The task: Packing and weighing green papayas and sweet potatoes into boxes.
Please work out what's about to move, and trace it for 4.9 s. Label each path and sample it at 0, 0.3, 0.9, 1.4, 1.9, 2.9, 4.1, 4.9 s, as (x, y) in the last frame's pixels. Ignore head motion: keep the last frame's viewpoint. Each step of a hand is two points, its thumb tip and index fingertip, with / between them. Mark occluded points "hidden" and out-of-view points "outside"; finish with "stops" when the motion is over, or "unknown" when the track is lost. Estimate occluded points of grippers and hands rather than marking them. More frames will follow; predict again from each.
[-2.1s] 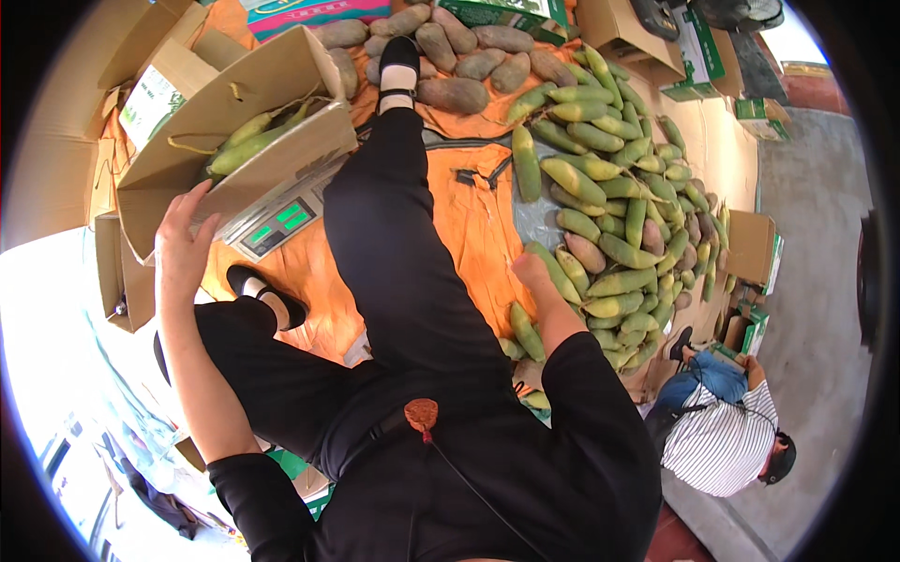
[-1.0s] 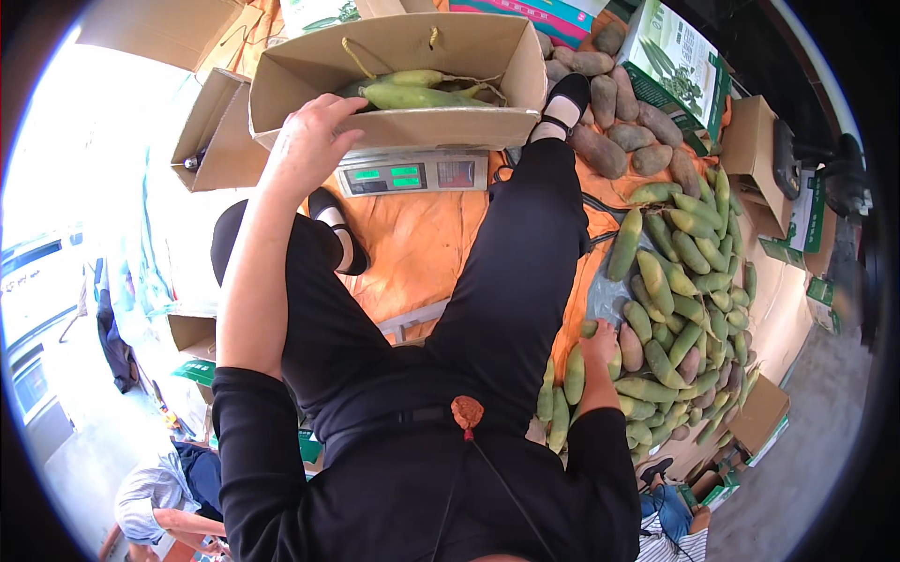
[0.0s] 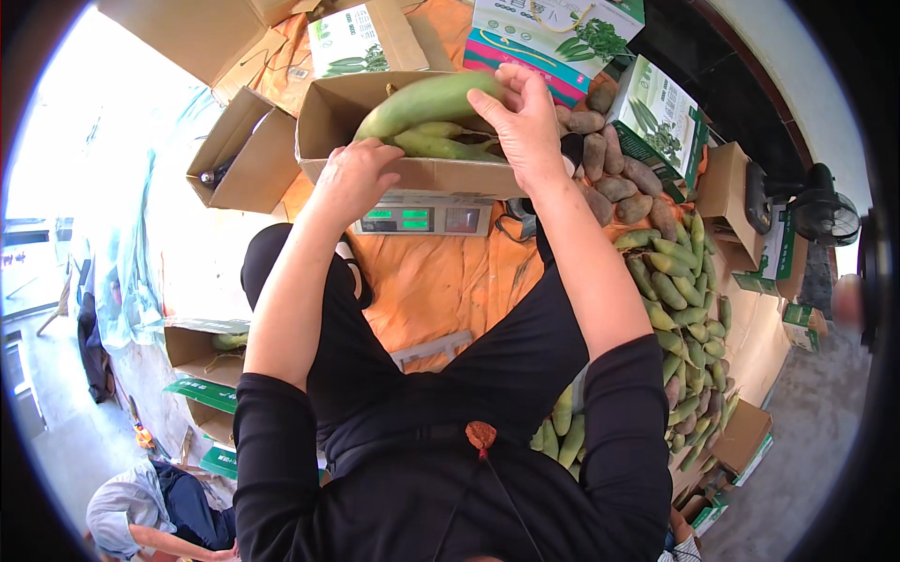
cardboard produce box with rope handles: (415, 133) (415, 133) (421, 135) (422, 136) (422, 134) (352, 161) (214, 287) (216, 285)
long curved green vegetable: (429, 101) (449, 149) stops
left hand: (390, 177)/(398, 154) (384, 172)/(391, 149) (384, 165)/(390, 140) (365, 148)/(361, 119) (301, 123)/(279, 108) (255, 207)/(251, 207) (270, 288)/(257, 296) (260, 313)/(251, 317)
right hand: (474, 93)/(502, 68) (562, 116)/(576, 109) (548, 124)/(555, 125) (543, 131)/(548, 132) (538, 137)/(557, 152) (457, 120)/(477, 127) (377, 223)/(381, 221) (448, 177)/(450, 175)

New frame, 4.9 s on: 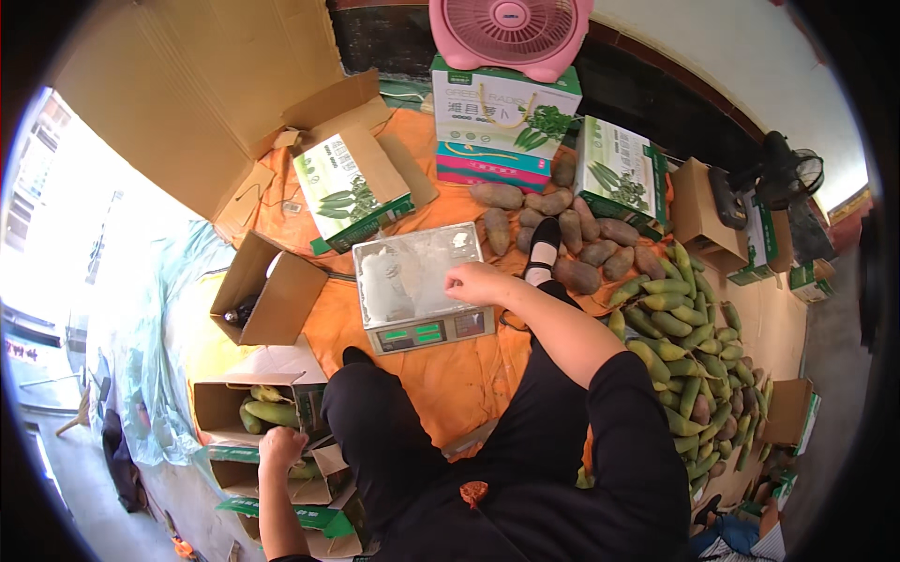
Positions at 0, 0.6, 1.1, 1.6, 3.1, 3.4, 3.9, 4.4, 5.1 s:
cardboard produce box with rope handles: (257, 414) (238, 408) stops
cardboard produce box with open lid: (354, 185) (354, 185) (346, 187) (336, 179) (399, 244) (388, 250) (405, 258) stops
plump yellow-green vegetable: (648, 361) (648, 361) (648, 361) (648, 361) (648, 361) (648, 361) (648, 361) (638, 350) (634, 349)
left hand: (304, 436)/(296, 441) (397, 369)/(396, 348) (395, 370)/(393, 343) (399, 365)/(396, 338) (367, 308)/(369, 276) (354, 311)/(363, 297) (357, 311)/(366, 299) (369, 309)/(373, 302) (376, 311)/(380, 303)
right hand: (449, 294)/(450, 291) (432, 228)/(436, 227) (393, 202)/(412, 193) (357, 167)/(363, 167) (562, 255)/(558, 247) (567, 358)/(565, 358) (608, 382)/(607, 378) (640, 369)/(644, 347) (630, 364)/(645, 345)

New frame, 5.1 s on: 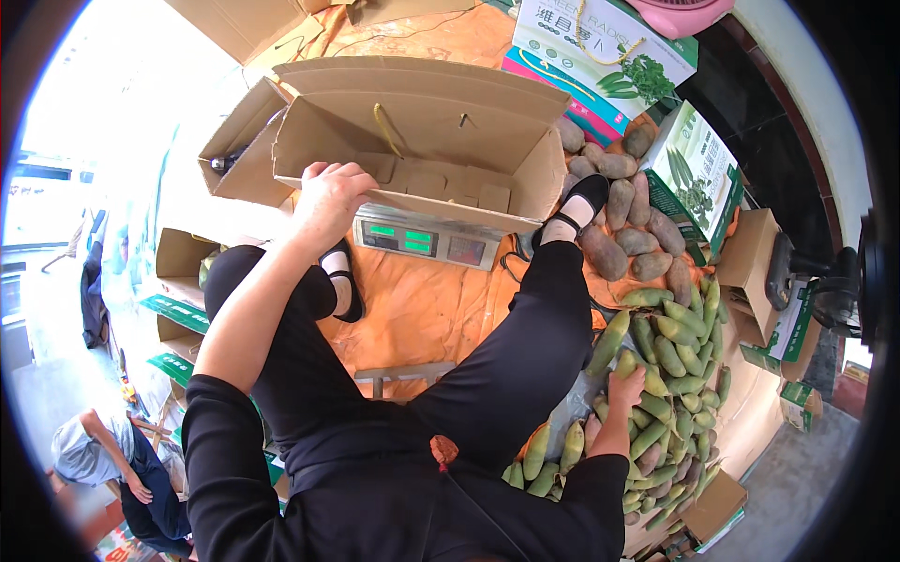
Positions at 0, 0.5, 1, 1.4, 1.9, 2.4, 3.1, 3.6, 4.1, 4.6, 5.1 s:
plump yellow-green vegetable: (627, 367) (671, 247) (449, 156) (448, 186) (445, 200) (445, 200) (445, 200) (445, 200) (445, 200) (445, 200) hidden
thick green vegetable with pale tip: (607, 341) (607, 341) (607, 341) (607, 341) (607, 341) (609, 344) (612, 332) (625, 293) (473, 162) (455, 176) (474, 183)
left hand: (363, 197)/(371, 190) (367, 197)/(376, 189) (368, 192)/(377, 184) (365, 194)/(378, 187) (363, 192)/(374, 183) (360, 192)/(367, 185) (359, 196)/(367, 190) (369, 200)/(377, 198) (369, 211)/(377, 206) (366, 205)/(375, 198) (360, 187)/(378, 168)
right hand: (614, 377)/(639, 368) (666, 268)/(709, 235) (465, 187)/(470, 143) (453, 196)/(468, 150) (638, 299)/(646, 293) (607, 356)/(622, 357) (593, 346)/(608, 351) (612, 322)/(631, 301) (507, 219)/(514, 158) (483, 184)/(481, 159) (618, 326)/(629, 307)

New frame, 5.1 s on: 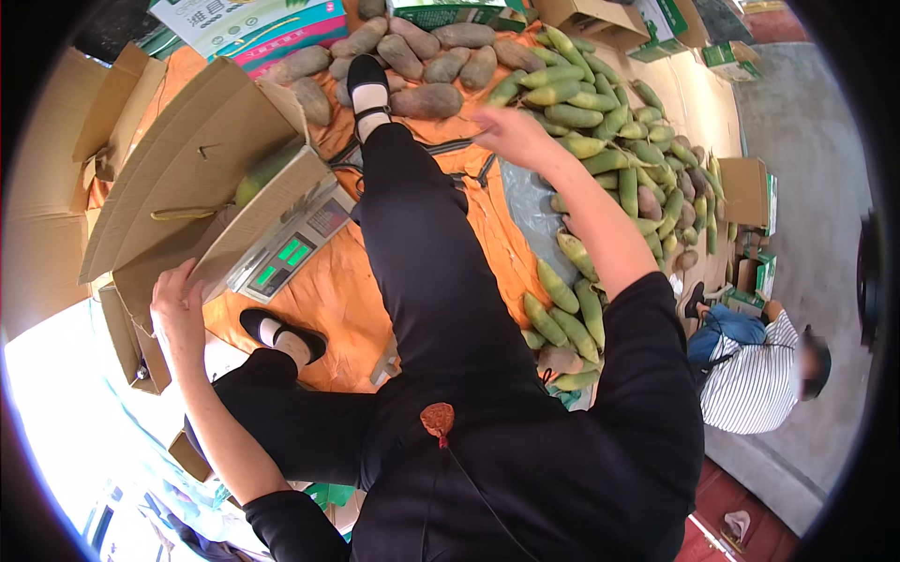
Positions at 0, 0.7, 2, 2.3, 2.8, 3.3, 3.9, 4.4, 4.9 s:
green vegetable with thin root: (557, 285) hidden (508, 128) (233, 118) (199, 229) (248, 186) stops
tapered green vegetable: (544, 319) (544, 319) (544, 319) (544, 319) (544, 319) (544, 319) (536, 312) (541, 301) (545, 290)
left hand: (196, 287)/(190, 263) (180, 295)/(174, 278) (186, 301)/(181, 293) (186, 299)/(184, 295) (183, 300)/(182, 296) (175, 295)/(172, 289) (167, 296)/(164, 290) (178, 304)/(175, 300) (188, 303)/(184, 300)
right hand: (478, 142)/(472, 118) (535, 271)/(536, 258) (550, 116)/(558, 116) (164, 43)/(175, 24) (180, 180)/(177, 178) (534, 208)/(535, 211) (528, 302)/(531, 299) (508, 316)/(509, 311) (519, 300)/(520, 302)

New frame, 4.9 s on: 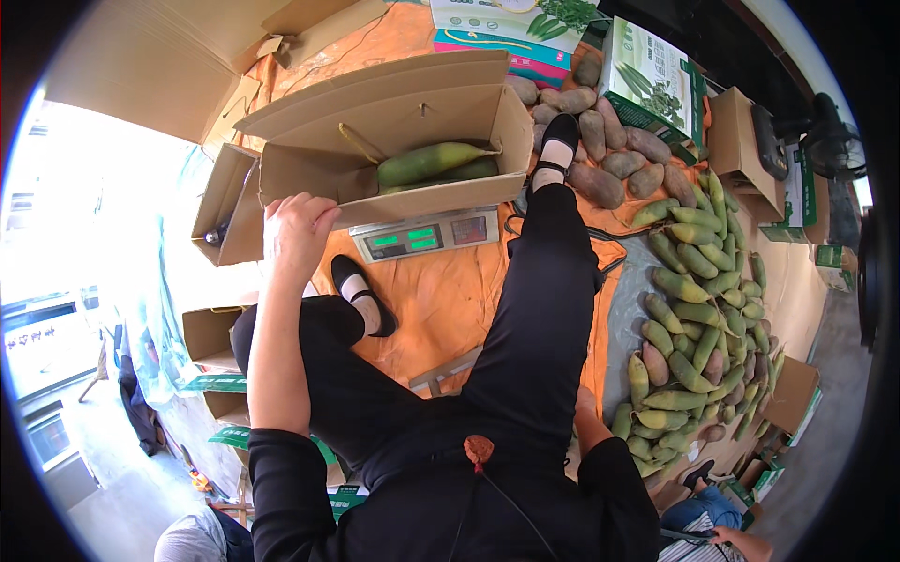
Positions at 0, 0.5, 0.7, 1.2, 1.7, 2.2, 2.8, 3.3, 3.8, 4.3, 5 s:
tapered green vegetable: (594, 396) (602, 390) (619, 351) (623, 142) (394, 155) stops
long slender pale green vegetable: (578, 433) (578, 433) (578, 433) (578, 433) (578, 433) (578, 433) (553, 425) hidden hidden hidden (672, 258)
left hand: (334, 211)/(329, 206) (335, 214)/(331, 200) (339, 213)/(335, 196) (342, 211)/(340, 198) (341, 211)/(338, 196) (322, 199)/(322, 184) (304, 193)/(305, 181) (305, 190)/(307, 179) (300, 199)/(302, 185) (316, 202)/(318, 190) (329, 223)/(331, 212)
right hand: (571, 392)/(570, 395) (628, 380)/(621, 381) (651, 350)/(642, 349) (747, 160)/(726, 178) (408, 111)/(408, 102) (620, 296)/(618, 292) (554, 438)/(562, 427) (536, 431)/(535, 415) (534, 420)/(534, 413) (580, 412)/(581, 404) (708, 299)/(722, 288)

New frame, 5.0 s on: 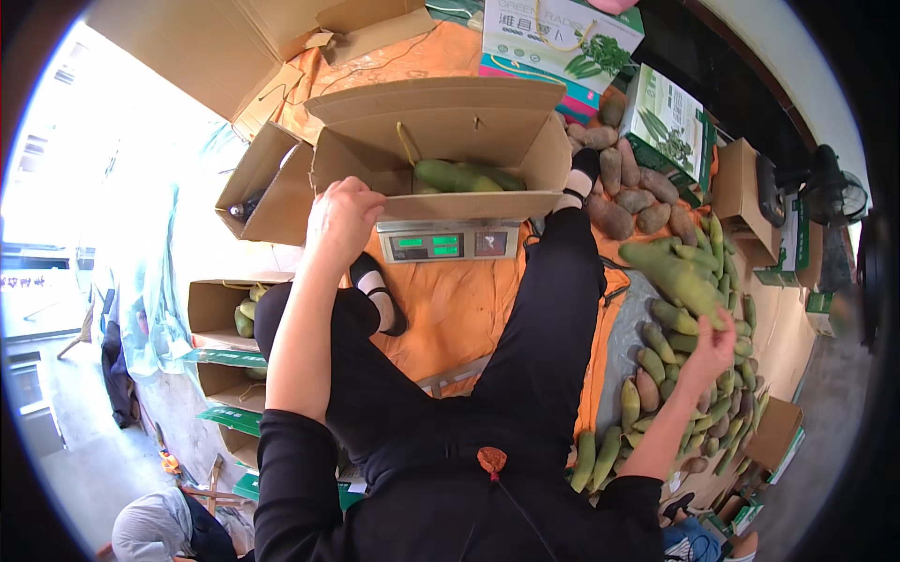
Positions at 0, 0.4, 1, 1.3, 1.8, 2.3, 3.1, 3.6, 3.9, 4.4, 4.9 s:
long slender pale green vegetable: (675, 280) (519, 122) (465, 172) stops
green vegetable with yellowish end: (650, 441) (650, 441) (650, 441) (650, 441) (650, 441) (650, 441) (650, 441) (655, 442) (674, 410) (628, 150) (437, 157)
left hand: (376, 209)/(379, 200) (380, 205)/(381, 199) (385, 198)/(384, 188) (377, 192)/(376, 181) (364, 187)/(366, 176) (361, 180)/(365, 169) (383, 183)/(386, 170) (384, 193)/(388, 170) (392, 202)/(398, 187) (396, 201)/(400, 192) (397, 202)/(404, 184)
right hand: (706, 317)/(718, 308) (592, 133)/(607, 108) (651, 214)/(649, 204) (606, 348)/(606, 343) (571, 384)/(573, 381) (563, 406)/(565, 402) (630, 423)/(622, 422) (650, 432)/(644, 432) (702, 411)/(695, 414) (723, 157)/(717, 187) (526, 153)/(523, 152)

